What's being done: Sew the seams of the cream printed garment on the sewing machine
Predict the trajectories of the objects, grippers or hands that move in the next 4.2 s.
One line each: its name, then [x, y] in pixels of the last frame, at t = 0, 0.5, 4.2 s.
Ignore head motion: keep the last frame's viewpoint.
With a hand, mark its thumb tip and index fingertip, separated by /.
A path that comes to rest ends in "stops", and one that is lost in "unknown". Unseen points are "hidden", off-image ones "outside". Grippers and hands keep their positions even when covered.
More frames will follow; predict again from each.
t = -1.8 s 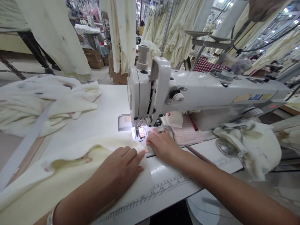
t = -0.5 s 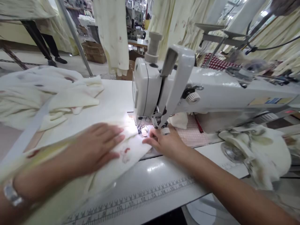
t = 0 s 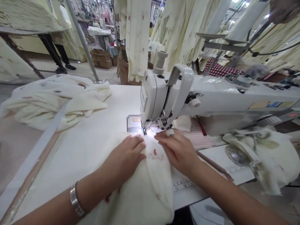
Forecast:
right hand: [161, 140]/[154, 136] [149, 155]/[148, 135] unknown

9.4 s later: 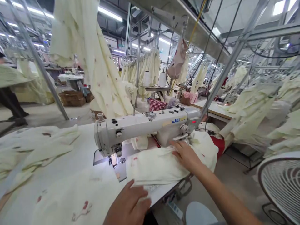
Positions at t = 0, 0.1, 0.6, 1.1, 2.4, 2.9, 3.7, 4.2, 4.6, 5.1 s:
cream printed garment: [77, 200] [77, 200] [77, 200] outside [97, 215] [92, 214] [80, 210] [80, 205] [79, 196] [71, 215]
left hand: [148, 191]/[154, 186] [150, 178]/[152, 170] [142, 175]/[142, 175] [105, 198]/[105, 206] [108, 165]/[109, 168] [110, 180]/[112, 168] [118, 200]/[117, 185] [110, 197]/[110, 175] [106, 181]/[107, 165] [104, 213]/[105, 188]
right hand: [174, 152]/[170, 145] [172, 152]/[169, 148] [162, 152]/[163, 153] [172, 184]/[170, 182] unknown

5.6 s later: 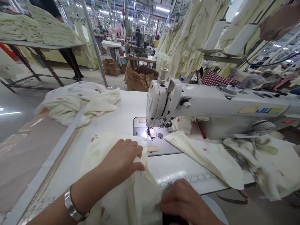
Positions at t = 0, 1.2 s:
cream printed garment: [122, 181] [127, 218]
left hand: [144, 164]/[139, 162] [128, 195]/[114, 213]
right hand: [168, 218]/[162, 205] [154, 169]/[153, 173]

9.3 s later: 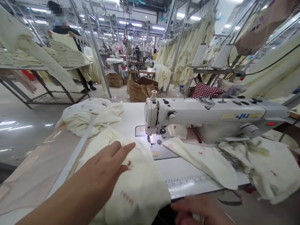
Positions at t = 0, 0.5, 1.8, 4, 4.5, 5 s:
cream printed garment: [131, 181] [124, 203] [134, 187] [133, 171] [132, 167] [134, 166]
left hand: [128, 163]/[136, 148] [116, 173]/[129, 164] [130, 165]/[128, 171] [148, 156]/[150, 146] [149, 149]/[151, 143] [149, 149]/[151, 143]
right hand: [175, 212]/[165, 194] [139, 186]/[135, 169] [184, 173]/[187, 177] unknown

